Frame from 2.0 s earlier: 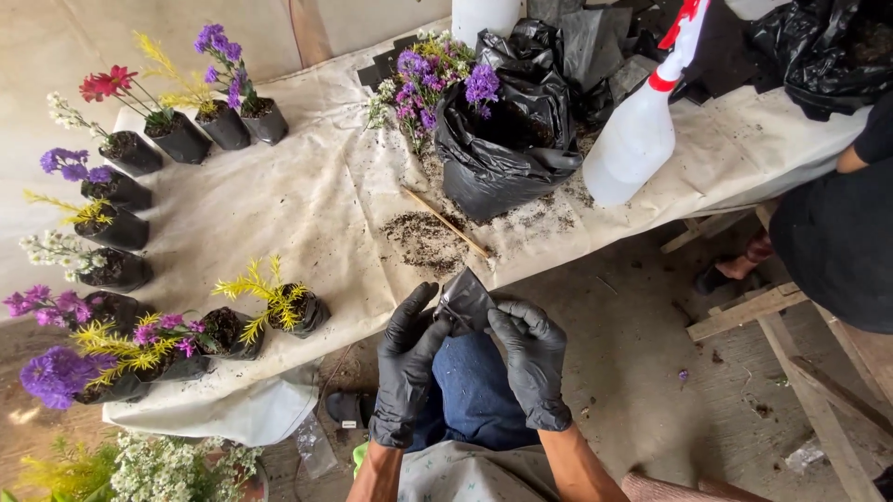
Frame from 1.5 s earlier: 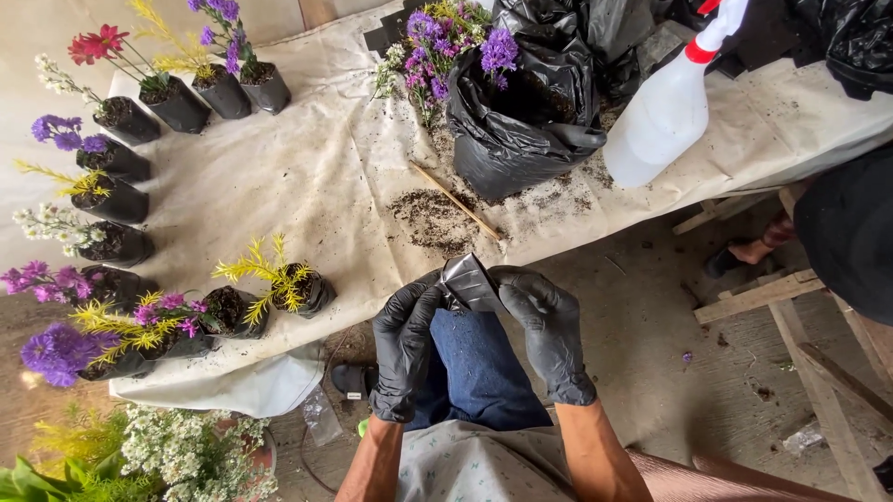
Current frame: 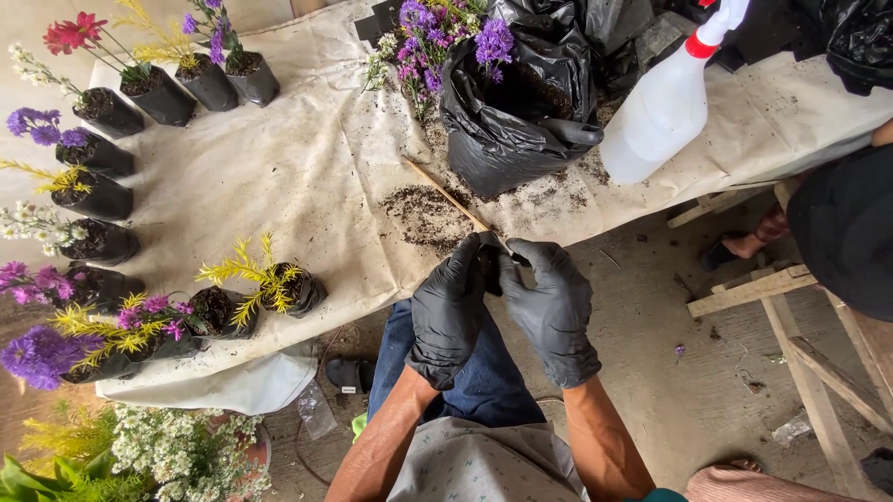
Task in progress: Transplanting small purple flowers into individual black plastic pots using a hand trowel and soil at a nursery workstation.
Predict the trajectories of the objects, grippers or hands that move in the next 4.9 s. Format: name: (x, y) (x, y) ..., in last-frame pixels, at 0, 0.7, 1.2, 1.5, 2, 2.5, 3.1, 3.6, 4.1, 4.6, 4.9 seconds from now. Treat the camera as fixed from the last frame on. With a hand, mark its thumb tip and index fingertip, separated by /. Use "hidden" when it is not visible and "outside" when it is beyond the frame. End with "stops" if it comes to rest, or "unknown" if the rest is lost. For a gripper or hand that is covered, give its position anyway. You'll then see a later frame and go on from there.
small black plastic pot: (490, 265) (488, 256) (470, 242) (426, 221) (429, 215) (435, 215) stops
black hand trowel: (561, 128) (561, 128) (561, 128) (559, 128) (538, 96) (538, 96) (538, 96) (545, 97) (558, 75) (579, 111) (552, 103)
purple flower sprig: (494, 43) (494, 43) (494, 43) (494, 43) (494, 43) (495, 54) (487, 20) stops
left hand: (480, 271)/(476, 234) (483, 266)/(480, 237) (458, 227)/(457, 215) (411, 204)/(412, 201) (407, 206)/(411, 207) (409, 209)/(415, 199) stops
right hand: (500, 253)/(504, 241) (485, 254)/(487, 234) (499, 201)/(510, 165) (566, 143)/(581, 118) (532, 102)/(559, 63) (508, 43)/(498, 21) outside (561, 124)/(580, 110) (566, 104)/(569, 83) (578, 134)/(571, 108) (558, 141)/(550, 119)

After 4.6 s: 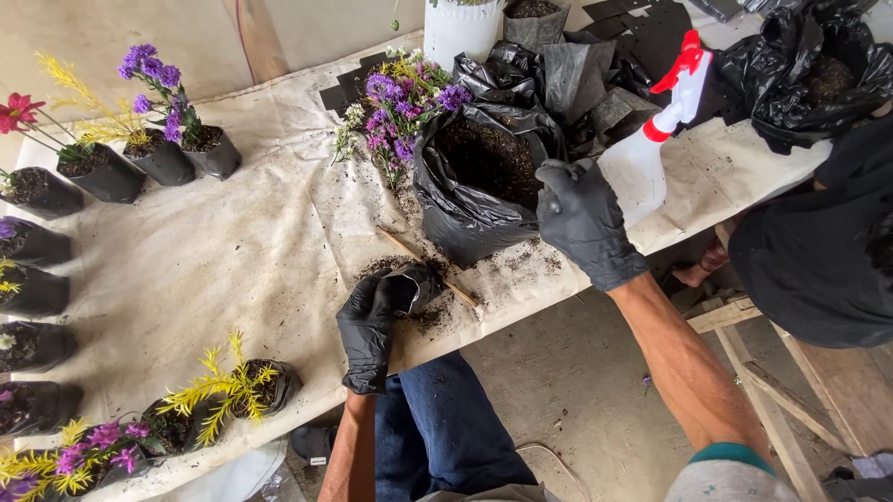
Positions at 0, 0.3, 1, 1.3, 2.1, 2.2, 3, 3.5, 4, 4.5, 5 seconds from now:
small black plastic pot: (413, 289) (412, 287) (412, 287) (414, 287) (413, 288) (414, 287) (415, 287) (417, 290) (401, 278) stops
black hand trowel: (550, 192) (525, 188) (525, 187) (529, 185) (546, 176) (567, 179) (543, 187) (544, 185) (526, 202) (447, 273) (424, 291)
left hand: (388, 280)/(390, 272) (388, 280)/(391, 272) (389, 278)/(392, 271) (391, 276)/(393, 269) (392, 277)/(394, 270) (392, 276)/(394, 270) (410, 273)/(395, 264) (404, 277)/(402, 266) (383, 271)/(379, 255) (392, 261)/(392, 260) (391, 265)/(391, 256)
right hand: (545, 202)/(537, 179) (527, 210)/(519, 192) (521, 198)/(518, 184) (533, 198)/(524, 180) (548, 178)/(550, 165) (567, 176)/(569, 166) (536, 184)/(539, 175) (553, 186)/(561, 174) (574, 201)/(579, 189) (512, 268)/(515, 255) (486, 278)/(484, 261)

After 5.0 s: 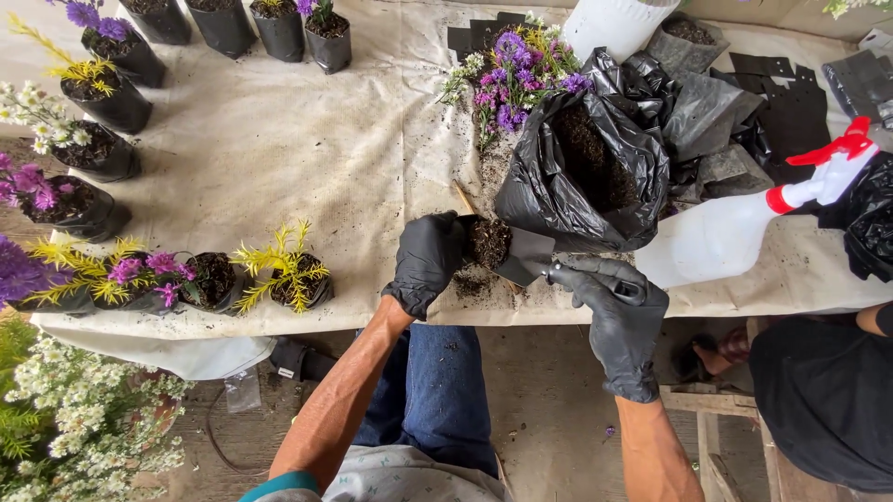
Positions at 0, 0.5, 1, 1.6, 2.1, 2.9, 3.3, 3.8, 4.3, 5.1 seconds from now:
small black plastic pot: (467, 238) (470, 240) (468, 235) (490, 212) (475, 224) (470, 231) (470, 227) (465, 227) (474, 229) (483, 233)
black hand trowel: (539, 262) (511, 239) (505, 234) (654, 202) (622, 212) (612, 195) (617, 192) (637, 213) (562, 258) (537, 241)
left hand: (461, 225)/(460, 217) (462, 229)/(461, 219) (456, 220)/(459, 225) (486, 228)/(512, 206) (489, 221)/(483, 215) (483, 225)/(482, 217) (483, 224)/(493, 207) (459, 215)/(455, 216) (471, 211)/(467, 203) (470, 212)/(467, 217)
right hand: (570, 275)/(574, 259) (524, 245)/(523, 227) (518, 256)/(512, 236) (669, 192)/(667, 186) (628, 219)/(633, 212) (622, 203)/(629, 196) (635, 210)/(643, 201) (668, 237)/(680, 229) (605, 277)/(609, 267) (556, 239)/(559, 228)

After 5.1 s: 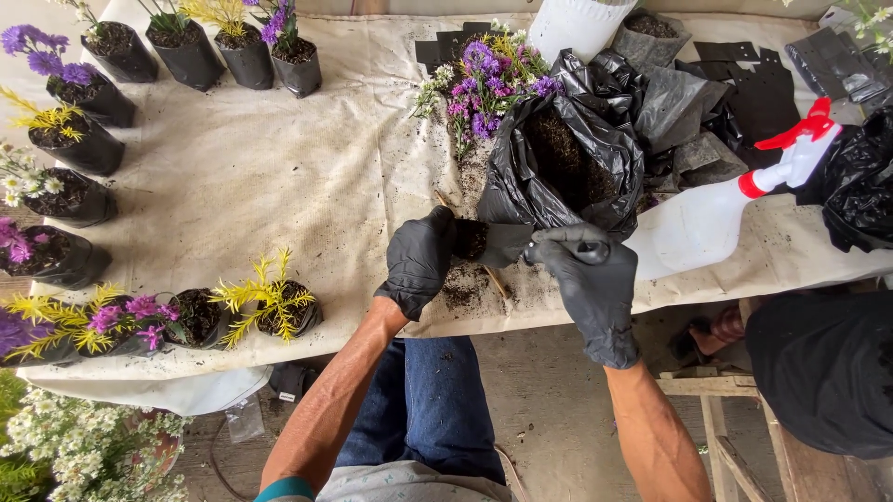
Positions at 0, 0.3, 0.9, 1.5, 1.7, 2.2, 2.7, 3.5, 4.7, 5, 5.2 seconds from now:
black hand trowel: (519, 247) (510, 235) (489, 233) (623, 204) (640, 211) (601, 212) (596, 196) (604, 196) (529, 259) (521, 251) (517, 245)
left hand: (453, 222)/(451, 227) (451, 223)/(447, 228) (446, 225)/(443, 228) (450, 226)/(442, 213) (456, 275)/(437, 212) (477, 266)/(459, 216) (475, 252)/(456, 214) (469, 216)/(459, 217) (474, 270)/(445, 208) stops
right hand: (537, 243)/(539, 232) (527, 227)/(530, 213) (501, 236)/(508, 216) (653, 212)/(656, 202) (659, 209)/(658, 198) (607, 212)/(612, 201) (605, 214)/(612, 202) (629, 220)/(641, 212) (563, 269)/(565, 255) (530, 251)/(537, 237) (526, 248)/(536, 233)

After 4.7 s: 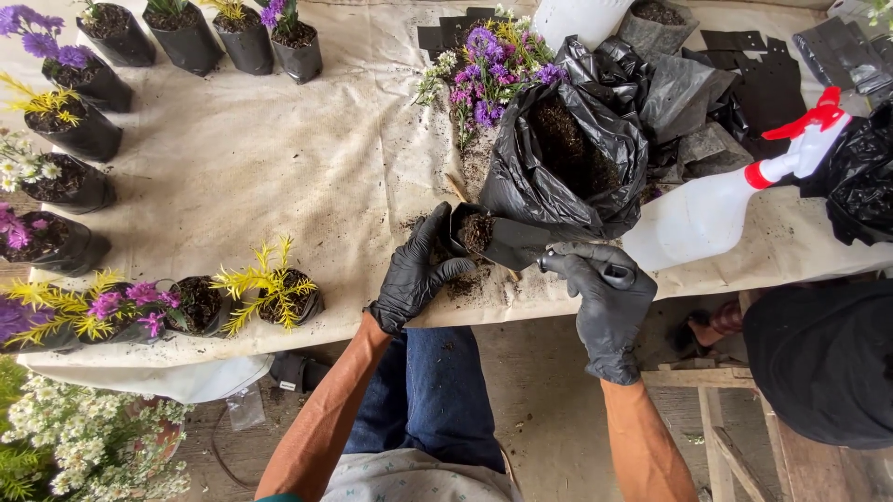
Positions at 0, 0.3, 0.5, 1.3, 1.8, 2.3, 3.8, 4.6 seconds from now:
black hand trowel: (530, 250) (523, 241) (519, 235) (488, 237) (487, 237) (485, 225) (505, 235) (500, 237)
left hand: (475, 260)/(446, 198) (473, 259)/(447, 200) (472, 258)/(447, 202) (460, 258)/(447, 205) (461, 260)/(451, 210) (467, 263)/(458, 210) (478, 273)/(466, 197) (478, 279)/(457, 195)
right hand: (565, 259)/(567, 246) (532, 242)/(539, 227) (527, 239)/(538, 223) (487, 242)/(495, 238) (497, 239)/(493, 237) (487, 220)/(486, 221) (506, 228)/(513, 233) (499, 224)/(515, 236)

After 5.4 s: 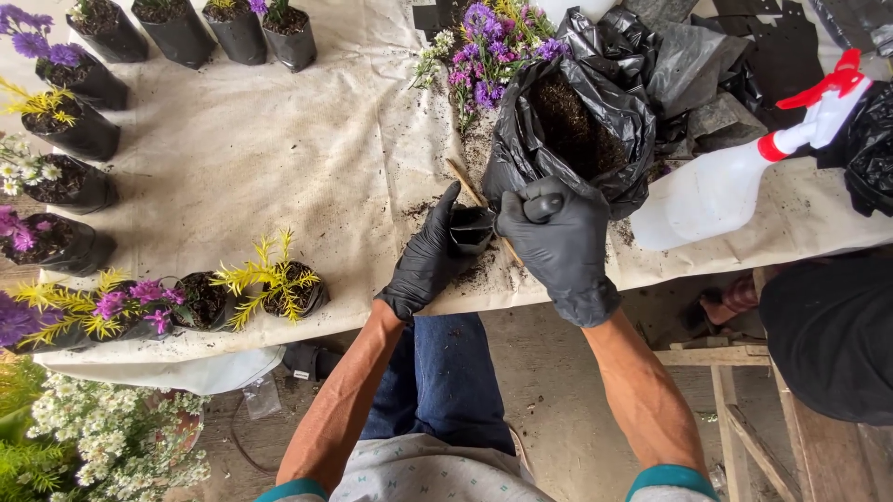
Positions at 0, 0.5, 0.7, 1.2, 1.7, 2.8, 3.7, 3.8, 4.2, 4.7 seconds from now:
black hand trowel: (505, 219) (509, 219) (507, 219) (528, 221) (515, 223) stops
left hand: (479, 266)/(457, 183) (487, 260)/(459, 186) (483, 262)/(458, 185) (491, 237)/(481, 186) (489, 275)/(480, 179) (489, 263)/(472, 181) (482, 260)/(469, 180) (485, 261)/(470, 180) stops
right hand: (503, 203)/(519, 213) (513, 203)/(526, 213) (513, 204)/(525, 214) (537, 199)/(553, 213) (525, 203)/(541, 219) (529, 201)/(543, 219) (526, 209)/(539, 227) (530, 205)/(542, 221) (532, 197)/(543, 209) (529, 204)/(538, 215)

